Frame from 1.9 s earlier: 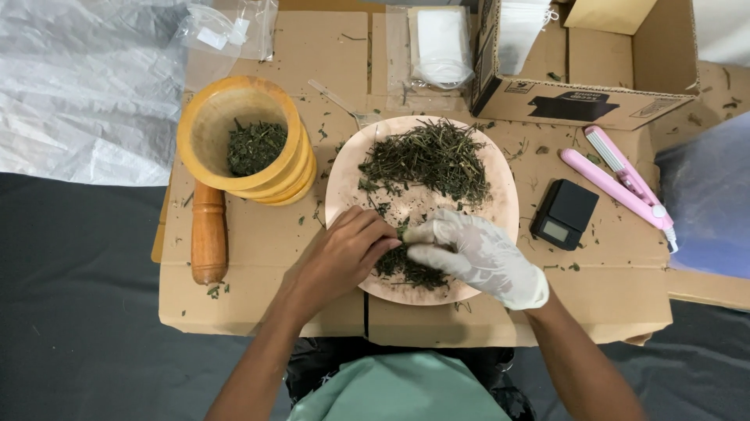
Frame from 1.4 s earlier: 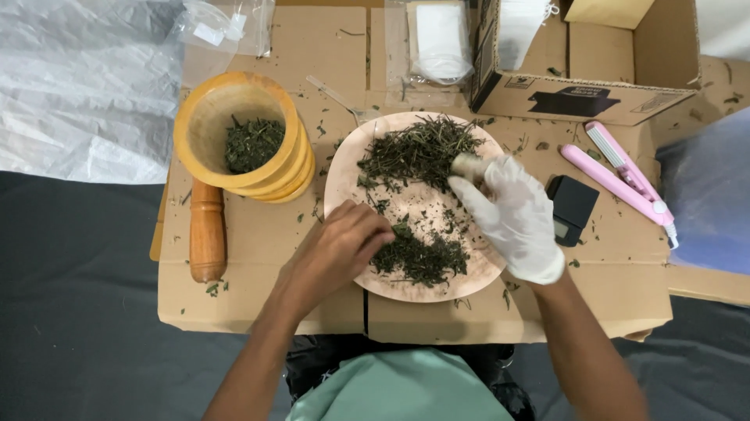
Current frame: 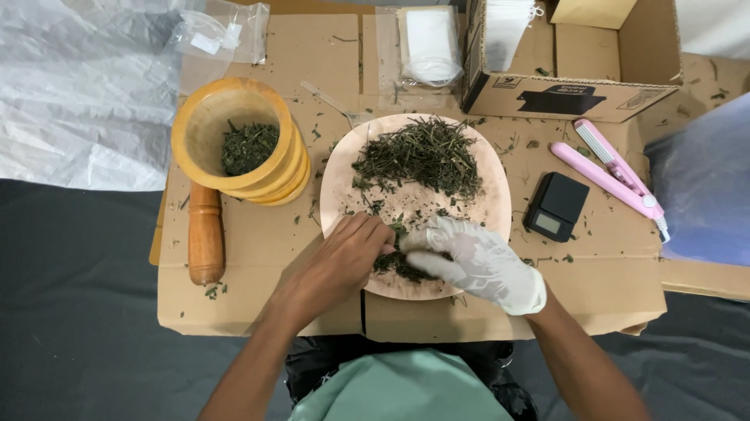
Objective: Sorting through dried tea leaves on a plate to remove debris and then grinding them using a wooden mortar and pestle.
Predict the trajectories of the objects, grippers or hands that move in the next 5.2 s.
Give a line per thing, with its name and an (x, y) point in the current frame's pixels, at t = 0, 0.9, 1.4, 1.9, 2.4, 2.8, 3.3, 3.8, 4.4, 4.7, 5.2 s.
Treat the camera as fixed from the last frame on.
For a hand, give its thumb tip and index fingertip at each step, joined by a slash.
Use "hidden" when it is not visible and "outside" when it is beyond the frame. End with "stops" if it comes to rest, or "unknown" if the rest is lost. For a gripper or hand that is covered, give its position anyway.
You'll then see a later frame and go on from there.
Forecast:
small pile of crumbled dark tea leaves: (401, 262) (404, 260) (419, 262) (431, 257) (420, 256) (414, 261) (418, 259) (410, 259) (423, 254) stops
left hand: (376, 245)/(381, 254) (400, 251)/(394, 255) (408, 246)/(408, 237) (416, 257)/(413, 260) (417, 195)/(421, 185) (404, 255)/(404, 255) (407, 267)/(404, 266) (404, 245)/(402, 244) (404, 244)/(405, 246) (409, 238)/(411, 242) (415, 239)/(415, 241)
right hand: (412, 257)/(402, 246) (415, 271)/(415, 255) (437, 242)/(439, 241) (440, 192)/(441, 180) (446, 212)/(442, 201) (425, 262)/(419, 249) (432, 256)/(427, 245) (422, 260)/(417, 251) (447, 234)/(442, 234) (439, 239)/(434, 234) (415, 239)/(414, 227)

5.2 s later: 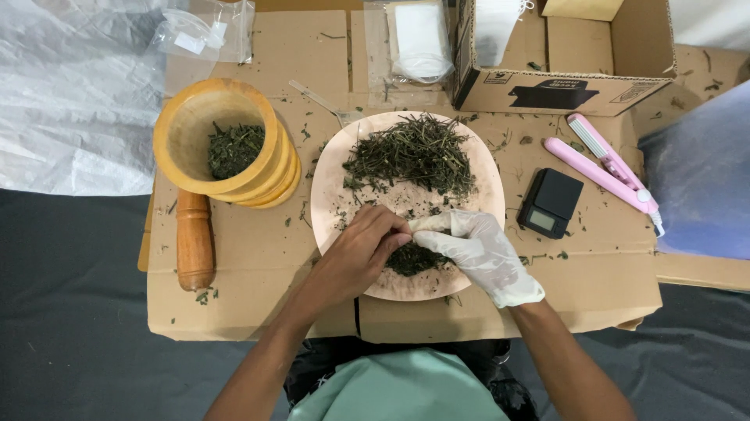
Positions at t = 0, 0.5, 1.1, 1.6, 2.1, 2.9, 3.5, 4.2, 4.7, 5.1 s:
small pile of crumbled dark tea leaves: (414, 258) (414, 258) (414, 258) (414, 258) (414, 258) (394, 254) (380, 250) (385, 253) stops
left hand: (407, 239)/(408, 241) (398, 236)/(402, 237) (397, 236)/(401, 236) (397, 235)/(401, 235) (395, 227)/(401, 226) (383, 223)/(390, 215) (356, 234)/(371, 226) (370, 259)/(376, 252) (374, 249)/(376, 247) (382, 246)/(389, 243)
right hand: (408, 239)/(406, 226) (460, 185)/(468, 195) (509, 148)/(515, 141) (458, 164)/(464, 156) (414, 210)/(412, 191) (399, 240)/(392, 227) (402, 256)/(396, 245) (386, 247)/(378, 232) (401, 249)/(388, 239) (397, 250)/(391, 238)

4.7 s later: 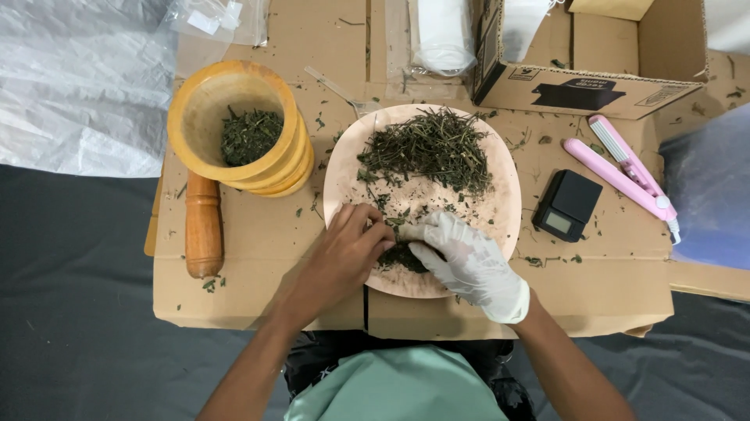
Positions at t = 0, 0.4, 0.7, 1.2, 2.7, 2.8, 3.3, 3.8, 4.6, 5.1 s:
small pile of crumbled dark tea leaves: (401, 254) (400, 255) (401, 254) (399, 254) (387, 247) (387, 248) (397, 250) (421, 251) (399, 248) (378, 247)
left hand: (387, 244)/(388, 243) (396, 242)/(403, 239) (393, 239)/(399, 238) (396, 239)/(403, 238) (380, 230)/(383, 230) (378, 231)/(384, 230) (380, 230)/(385, 229) (380, 229)/(384, 228) (366, 228)/(380, 221) (354, 227)/(378, 214)
right hand: (414, 245)/(401, 235) (410, 246)/(404, 234) (411, 250)/(404, 232) (404, 244)/(401, 237) (399, 253)/(407, 243) (400, 255)/(410, 244) (415, 248)/(413, 236) (505, 164)/(514, 143) (410, 253)/(401, 228) (387, 251)/(376, 233)

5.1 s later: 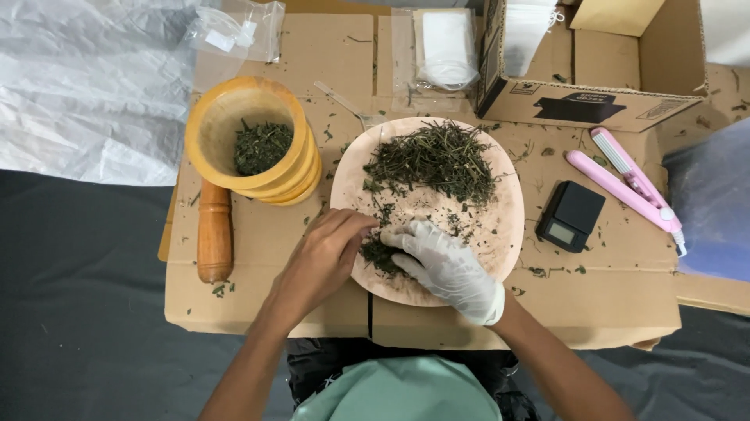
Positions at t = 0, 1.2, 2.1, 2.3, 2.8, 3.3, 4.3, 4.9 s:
small pile of crumbled dark tea leaves: (382, 255) (421, 256) (421, 256) (421, 256) (395, 259) (400, 257) (411, 259) (410, 257)
left hand: (358, 234)/(382, 223) (369, 231)/(381, 224) (336, 231)/(349, 222) (343, 228)/(353, 221) (344, 216)/(353, 209) (351, 219)/(359, 213) (366, 221)/(371, 215) (386, 250)/(395, 244)
right hand: (390, 259)/(380, 241) (433, 227)/(437, 205) (246, 114)/(252, 87) (303, 127)/(298, 106) (372, 251)/(351, 226) (384, 234)/(372, 216) (415, 244)/(404, 239) (428, 253)/(414, 240)

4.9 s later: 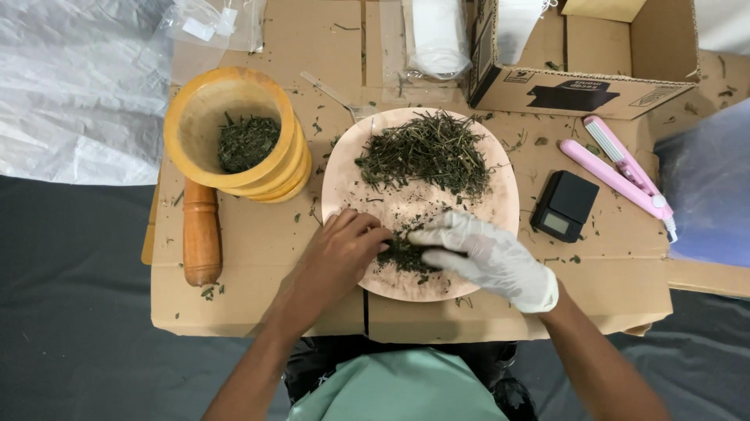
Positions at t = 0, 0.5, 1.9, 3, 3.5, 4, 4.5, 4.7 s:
small pile of crumbled dark tea leaves: (407, 253) (405, 252) (410, 251) (421, 252) stops
left hand: (382, 246)/(391, 239) (381, 248)/(391, 244) (370, 230)/(375, 225) (279, 168)/(262, 160) (225, 142)/(223, 135) (318, 147)/(294, 115) (405, 245)/(412, 238) (404, 249)/(411, 240)
right hand: (425, 248)/(411, 236) (423, 260)/(410, 250) (407, 230)/(404, 222) (222, 109)/(218, 83) (208, 114)/(206, 87) (335, 151)/(325, 144) (449, 241)/(441, 220) (444, 243)/(436, 236)

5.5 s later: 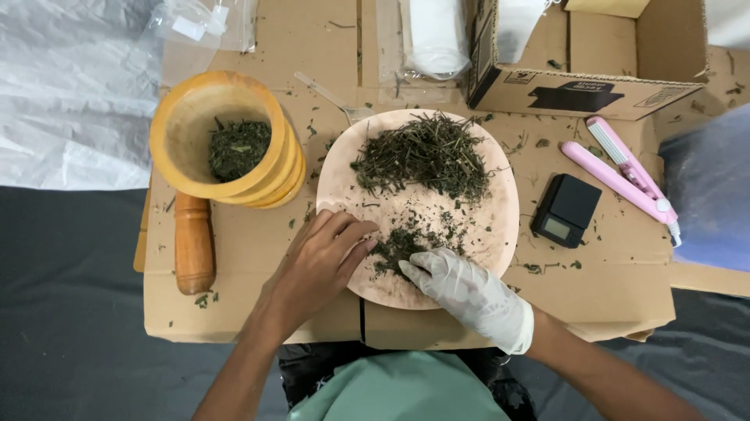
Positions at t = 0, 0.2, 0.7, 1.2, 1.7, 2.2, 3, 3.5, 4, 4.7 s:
left hand: (370, 242)/(379, 231) (363, 241)/(371, 225) (369, 241)/(373, 222) (363, 235)/(369, 215) (365, 232)/(374, 217) (367, 233)/(373, 217) (362, 234)/(366, 225) (367, 240)/(367, 237) (368, 243)/(368, 241) (369, 243)/(369, 243)
right hand: (420, 254)/(411, 247) (436, 230)/(428, 226) (334, 104)/(314, 96) (276, 141)/(268, 123) (398, 254)/(383, 237) (404, 241)/(391, 234) (222, 106)/(194, 97) (420, 221)/(407, 209) (432, 281)/(416, 252) (429, 263)/(416, 246)

